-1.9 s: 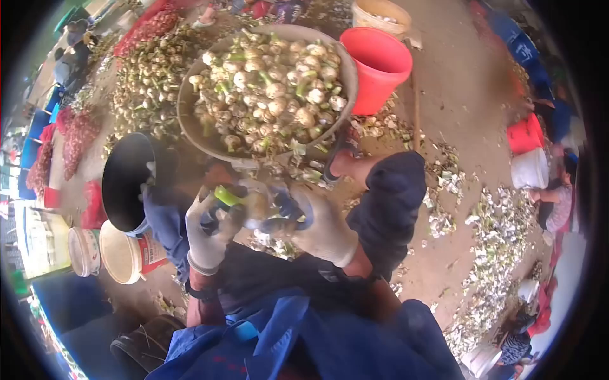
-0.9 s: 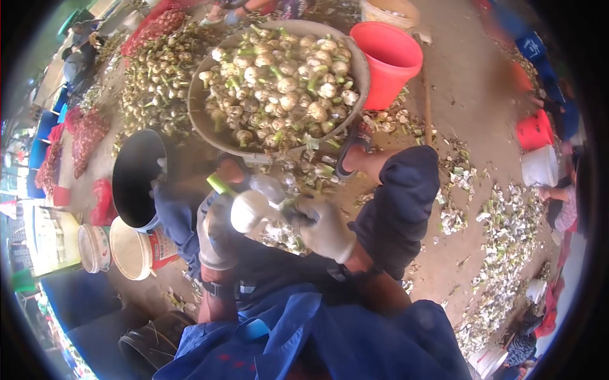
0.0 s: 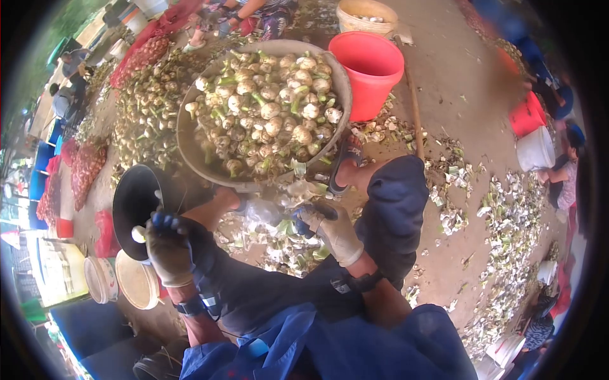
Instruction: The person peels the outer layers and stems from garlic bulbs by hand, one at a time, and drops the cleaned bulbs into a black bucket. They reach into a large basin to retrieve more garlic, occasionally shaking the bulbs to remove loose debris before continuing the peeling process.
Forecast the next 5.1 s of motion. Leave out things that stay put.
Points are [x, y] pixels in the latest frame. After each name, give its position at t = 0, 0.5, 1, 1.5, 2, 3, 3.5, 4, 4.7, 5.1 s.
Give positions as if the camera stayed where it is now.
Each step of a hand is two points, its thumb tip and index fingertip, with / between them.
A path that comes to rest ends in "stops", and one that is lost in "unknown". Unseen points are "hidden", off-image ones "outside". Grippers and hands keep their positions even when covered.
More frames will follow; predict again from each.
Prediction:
garlic bulb with green stem: hidden [301, 134] [303, 169] [290, 233] [277, 235] [285, 239] [282, 223] [280, 232] [259, 249] [258, 238]
small peeling knife: [314, 211] hidden hidden hidden hidden hidden hidden hidden hidden [295, 230]
left hand: [147, 225]/[158, 211] [305, 145]/[295, 123] [309, 190]/[304, 151] [288, 245]/[285, 214] [284, 249]/[270, 223] [285, 254]/[279, 222] [284, 233]/[272, 212] [266, 237]/[280, 219] [251, 239]/[256, 231] [244, 243]/[245, 230]
right hand: [305, 212]/[298, 210] [311, 207]/[303, 211] [318, 206]/[303, 205] [298, 217]/[291, 215] [292, 229]/[287, 222] [293, 228]/[293, 223] [304, 215]/[302, 205] [321, 214]/[308, 207] [318, 218]/[304, 210] [282, 247]/[283, 225]

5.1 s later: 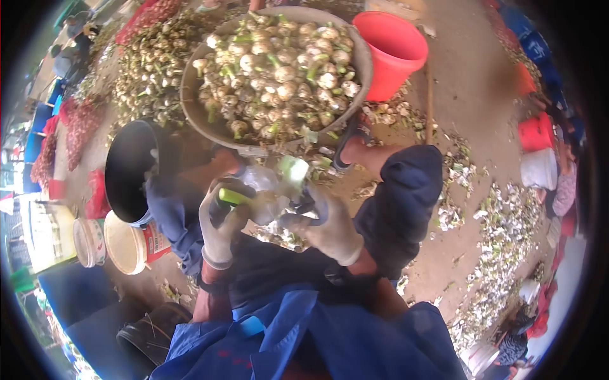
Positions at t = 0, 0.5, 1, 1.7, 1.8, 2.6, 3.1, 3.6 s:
garlic bulb with green stem: [262, 206] [255, 219] [223, 204] [150, 166] hidden hidden hidden hidden
garlic bulb with green stem: hidden hidden hidden hidden hidden [287, 73] [295, 191] [274, 203]
small peeling knife: [303, 201] [312, 185] [342, 203] [320, 191] [314, 188] hidden hidden [308, 196]
left hand: [246, 210]/[248, 195] [247, 214]/[249, 208] [218, 199]/[209, 183] [128, 191]/[135, 181] [148, 167]/[156, 154] [288, 79]/[287, 62] [286, 206]/[293, 169] [279, 221]/[265, 187]
right hand: [287, 218]/[290, 195] [298, 198]/[298, 183] [331, 214]/[326, 194] [315, 198]/[310, 192] [307, 191]/[307, 189] [302, 186]/[303, 185] [315, 177]/[304, 177] [297, 199]/[292, 195]

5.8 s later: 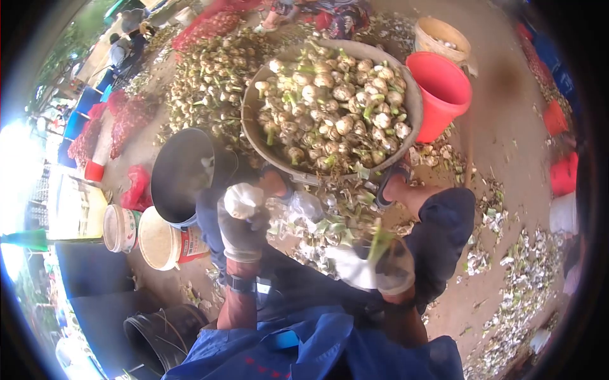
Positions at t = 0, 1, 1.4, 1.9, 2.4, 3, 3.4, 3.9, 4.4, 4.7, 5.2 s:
garlic bulb with green stem: [243, 200] [302, 214] [221, 192] hidden hidden hidden hidden hidden hidden hidden hidden
garlic bulb with green stem: hidden hidden hidden hidden [345, 125] [339, 229] [282, 262] [341, 228] [336, 230] [333, 228] [333, 223]
small peeling knife: hidden [356, 248] [363, 228] hidden hidden hidden hidden hidden hidden hidden hidden
left hand: [240, 199]/[250, 193] [284, 216]/[284, 201] [223, 207]/[221, 194] [298, 142]/[300, 131] [345, 132]/[342, 119] [331, 243]/[331, 209] [276, 295]/[287, 244] [344, 243]/[337, 207] [338, 248]/[330, 209] [308, 210]/[346, 210] [316, 211]/[348, 213]
right hand: [392, 243]/[369, 233] [336, 248]/[330, 240] [348, 227]/[343, 221] [358, 210]/[349, 216] [354, 204]/[346, 209] [360, 211]/[345, 213] [292, 243]/[286, 233] [347, 219]/[352, 226] [348, 225]/[348, 218] [357, 228]/[358, 208] [362, 232]/[358, 213]

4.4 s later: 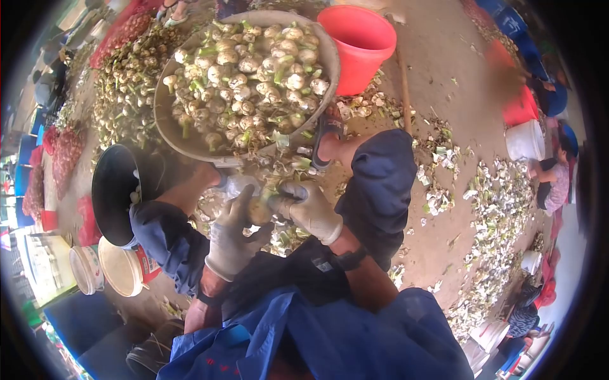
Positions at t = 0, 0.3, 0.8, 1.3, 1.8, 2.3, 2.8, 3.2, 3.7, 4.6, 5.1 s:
garlic bulb with green stem: [261, 209] [253, 210] [252, 204] [251, 203] [237, 230] [193, 223] [157, 204] [115, 200] hidden hidden hidden
garlic bulb with green stem: hidden hidden hidden hidden hidden hidden hidden hidden hidden [226, 173] [248, 214]
left hand: [268, 228]/[248, 189] [217, 198]/[264, 187] [226, 197]/[267, 189] [240, 208]/[236, 195] [220, 213]/[232, 199] [167, 216]/[184, 193] [159, 227]/[158, 227] [107, 225]/[102, 217] [178, 100]/[177, 93] [239, 196]/[218, 145] [253, 234]/[232, 202]
right hand: [272, 201]/[271, 193] [280, 203]/[275, 180] [286, 205]/[277, 186] [288, 208]/[278, 191] [280, 216]/[269, 206] [335, 201]/[316, 200] [305, 204]/[305, 188] [305, 193]/[300, 181] [276, 206]/[273, 197] [269, 185]/[250, 192] [259, 200]/[258, 201]

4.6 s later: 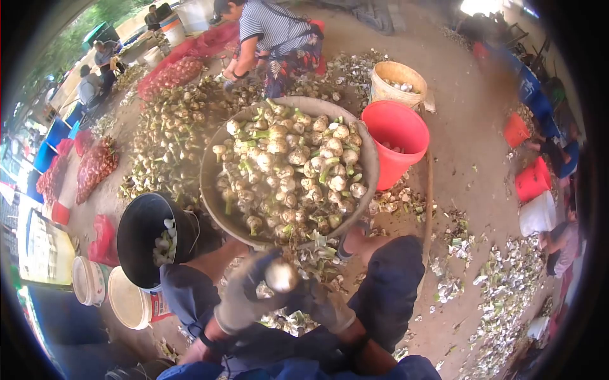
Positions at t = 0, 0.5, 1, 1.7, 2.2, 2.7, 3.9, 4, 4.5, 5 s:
garlic bulb with green stem: [281, 275] [287, 305] [292, 303] [288, 298] [289, 303] [241, 294] [234, 276] [235, 277] [265, 298] [152, 269]
small peeling knife: hidden hidden [331, 296] hidden hidden hidden hidden hidden [282, 302] [318, 289]
left hand: [289, 294]/[278, 251] [288, 320]/[278, 296] [291, 319]/[280, 291] [290, 305]/[287, 283] [270, 292]/[275, 281] [240, 289]/[245, 281] [229, 289]/[231, 286] [230, 291]/[227, 279] [253, 300]/[254, 292] [149, 285]/[159, 278]
right hand: [311, 285]/[290, 286] [299, 295]/[296, 294] [313, 300]/[308, 287] [309, 301]/[307, 292] [336, 309]/[325, 295] [328, 313]/[315, 299] [308, 292]/[301, 282] [289, 301]/[286, 289] [275, 307]/[277, 296] [305, 290]/[301, 286]

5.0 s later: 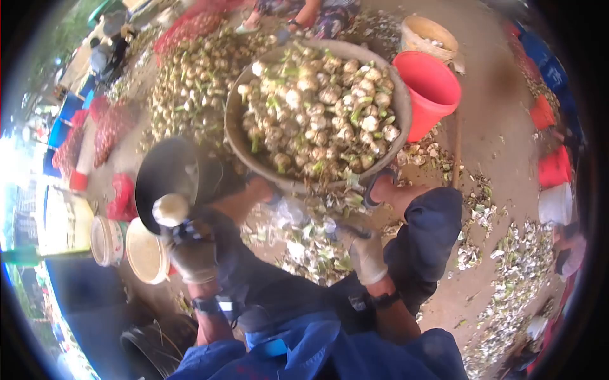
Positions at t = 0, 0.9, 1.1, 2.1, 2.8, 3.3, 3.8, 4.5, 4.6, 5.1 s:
garlic bulb with thick stem: hidden hidden [297, 107] [318, 245] [316, 255] [330, 243] [312, 244] [319, 240] [327, 241] [298, 251]
left hand: [167, 228]/[177, 219] [301, 106]/[295, 83] [303, 115]/[293, 107] [326, 263]/[317, 232] [288, 241]/[325, 231] [315, 257]/[322, 218] [279, 220]/[316, 227] [300, 237]/[322, 225] [309, 238]/[319, 228] [294, 238]/[302, 231]
right hand: [337, 229]/[333, 225] [319, 228]/[317, 226] [321, 231]/[319, 228] [327, 237]/[329, 236] [358, 247]/[350, 229] [362, 239]/[352, 232] [342, 243]/[340, 232] [355, 236]/[352, 230] [359, 234]/[355, 231] [370, 245]/[359, 231]

